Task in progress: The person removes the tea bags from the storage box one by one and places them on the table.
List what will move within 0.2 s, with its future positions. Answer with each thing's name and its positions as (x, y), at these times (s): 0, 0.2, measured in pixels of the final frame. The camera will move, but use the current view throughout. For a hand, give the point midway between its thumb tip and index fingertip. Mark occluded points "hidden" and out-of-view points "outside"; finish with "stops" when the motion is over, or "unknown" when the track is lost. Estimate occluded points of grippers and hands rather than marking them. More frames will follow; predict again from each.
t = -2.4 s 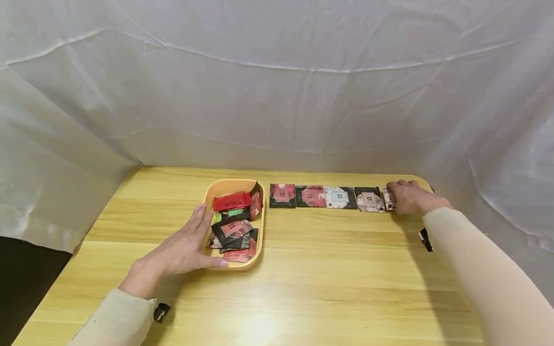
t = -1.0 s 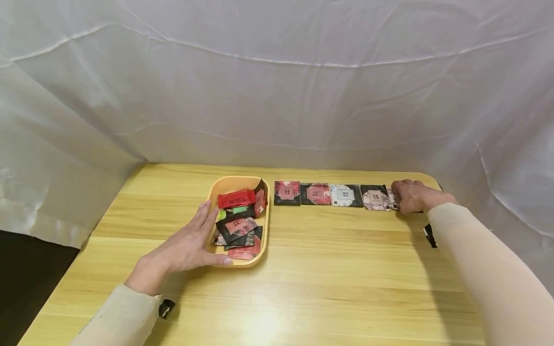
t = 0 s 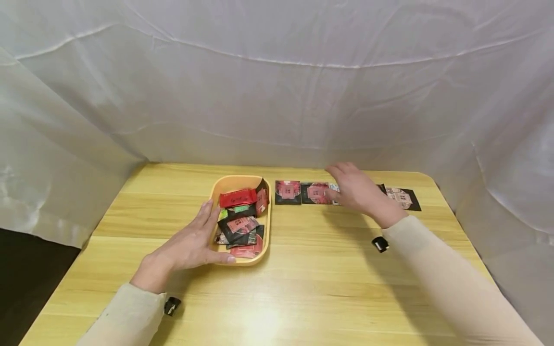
right hand: (327, 179) (307, 180)

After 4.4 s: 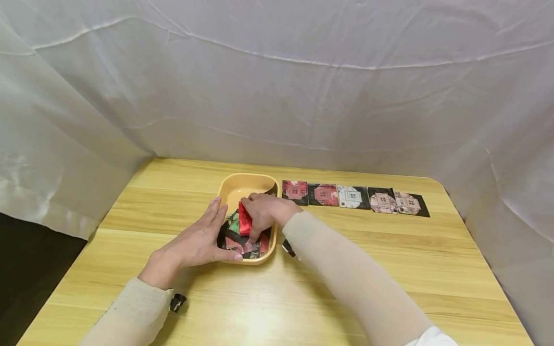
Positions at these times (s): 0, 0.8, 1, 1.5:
bright red tea packet: (245, 219) (234, 223) (234, 220) (241, 213)

